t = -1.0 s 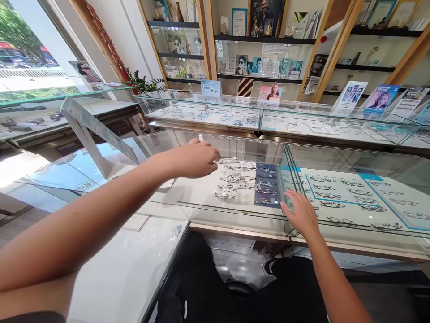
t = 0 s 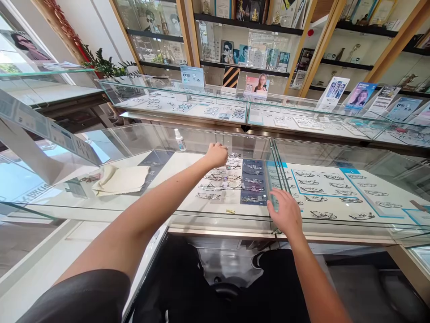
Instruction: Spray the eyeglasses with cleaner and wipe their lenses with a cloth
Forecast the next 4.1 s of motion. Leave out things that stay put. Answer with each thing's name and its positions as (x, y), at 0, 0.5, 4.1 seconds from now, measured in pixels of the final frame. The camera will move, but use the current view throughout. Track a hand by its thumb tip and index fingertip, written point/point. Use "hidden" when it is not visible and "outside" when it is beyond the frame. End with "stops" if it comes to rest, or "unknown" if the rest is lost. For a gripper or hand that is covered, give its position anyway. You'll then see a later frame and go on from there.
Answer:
thin metal eyeglasses: (232, 156) (220, 157) (220, 157)
left hand: (226, 158)/(226, 161) (204, 162)/(204, 164) (83, 244)/(78, 245)
right hand: (270, 201)/(269, 194) (270, 202)/(270, 195) (221, 209)/(218, 205)

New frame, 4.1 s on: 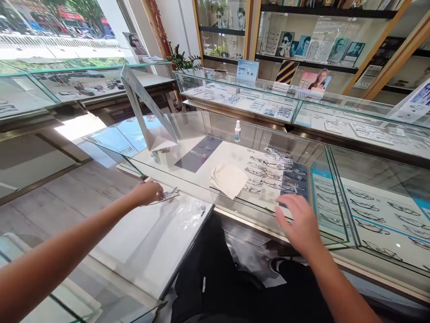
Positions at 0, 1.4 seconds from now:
cream cleaning cloth: (228, 179) (362, 233)
dark-framed eyeglasses: (165, 196) (249, 165)
left hand: (162, 198)/(159, 198) (243, 168)/(241, 170)
right hand: (280, 206)/(275, 201) (376, 223)/(379, 224)

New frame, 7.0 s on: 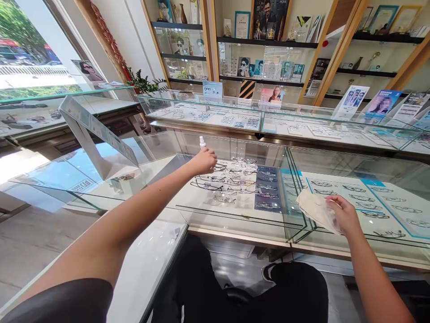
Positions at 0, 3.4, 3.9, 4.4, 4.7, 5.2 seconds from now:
white display drawer with glass front: (138, 260) (143, 196) (145, 188) (146, 181) stops
left hand: (211, 168)/(211, 168) (145, 204)/(127, 210) unknown
right hand: (327, 201)/(326, 201) (329, 202)/(330, 198) (332, 201)/(334, 198) (335, 200)/(336, 198) (337, 200)/(338, 198) (342, 198)/(342, 198)

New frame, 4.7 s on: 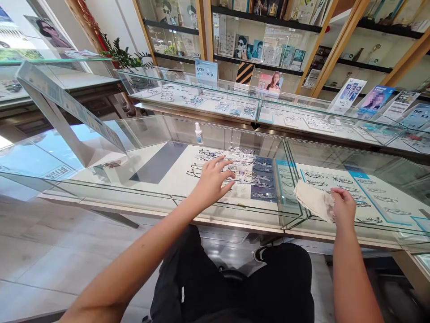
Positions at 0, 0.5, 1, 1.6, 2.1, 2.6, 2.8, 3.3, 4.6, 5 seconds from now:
cream cleaning cloth: (314, 200) (314, 200) (311, 191) stops
small white spray bottle: (199, 133) (199, 133) (199, 133) (199, 133) (199, 133) (199, 133) (199, 133) (199, 133) (201, 124) (231, 130)
thin-framed eyeglasses with iridescent lenses: hidden (240, 175) (252, 131) (250, 138) (251, 132) (251, 142) (254, 143) (246, 146) (261, 141) (259, 141)
left hand: (233, 182)/(233, 181) (244, 179)/(242, 182) (253, 133)/(248, 136) (250, 139)/(247, 143) (247, 138)/(244, 142) (251, 142)/(248, 146) (244, 135)/(241, 139) (246, 137)/(243, 141) (213, 125)/(206, 123) (230, 115)/(235, 134)
right hand: (331, 192)/(331, 190) (336, 190)/(336, 190) (255, 139)/(254, 141) (251, 146)/(252, 149) (278, 133)/(277, 135) (254, 147)/(251, 142) (258, 146)/(256, 145) (248, 149)/(249, 140) (261, 141)/(256, 139) (259, 140)/(253, 139)

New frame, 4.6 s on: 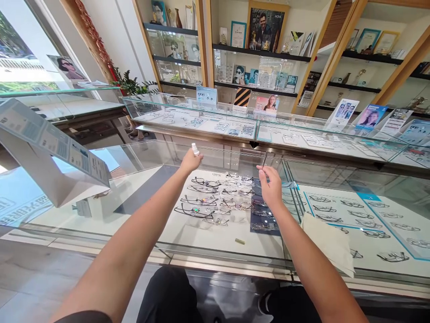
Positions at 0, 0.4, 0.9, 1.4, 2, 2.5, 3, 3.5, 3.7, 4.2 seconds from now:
cream cleaning cloth: (329, 243) (329, 243) (329, 243) (329, 243) (329, 243) (329, 243) (329, 243) (329, 243) (329, 243) (342, 251)
small white spray bottle: (196, 152) (226, 165) (230, 173) (233, 174) (235, 174) (178, 156) (177, 162) (179, 165) stops
thin-framed eyeglasses with iridescent lenses: (261, 170) (258, 172) (246, 172) (243, 175) (259, 167) (267, 164) (268, 164) (321, 174) (352, 187) (394, 216)
left hand: (209, 152)/(201, 151) (225, 149)/(231, 166) (233, 162)/(235, 179) (235, 165)/(237, 181) (236, 164)/(235, 178) (187, 163)/(183, 159) (185, 169)/(174, 160) (267, 194)/(268, 191) (305, 215)/(298, 215) (328, 229)/(316, 215)
right hand: (261, 171)/(256, 168) (258, 171)/(251, 170) (248, 177)/(241, 181) (246, 180)/(237, 184) (260, 169)/(251, 172) (269, 165)/(261, 167) (270, 164)/(262, 166) (325, 174)/(312, 176) (356, 188)/(339, 188) (397, 221)/(374, 216)

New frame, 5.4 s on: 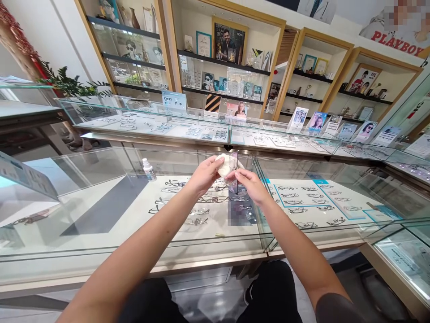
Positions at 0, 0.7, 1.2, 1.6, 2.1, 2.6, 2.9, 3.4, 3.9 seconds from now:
cream cleaning cloth: (225, 165) (213, 152) (214, 156) (211, 158) (212, 156) (212, 157) stops
thin-framed eyeglasses with iridescent lenses: (234, 172) (221, 167) (219, 171) (217, 172) (218, 171) (220, 173) (220, 172) (218, 176) (218, 176)
left hand: (227, 158)/(224, 164) (213, 156)/(215, 163) (220, 164)/(213, 164) (220, 162)/(215, 163) (222, 163)/(221, 167) (222, 165)/(221, 170) (217, 160)/(219, 171) (217, 159)/(217, 172) (219, 162)/(218, 172)
right hand: (234, 173)/(227, 179) (222, 169)/(217, 176) (221, 173)/(219, 181) (220, 174)/(218, 183) (221, 173)/(219, 182) (220, 174)/(218, 185) (221, 173)/(219, 182) (219, 175)/(217, 185) (218, 177)/(216, 185)

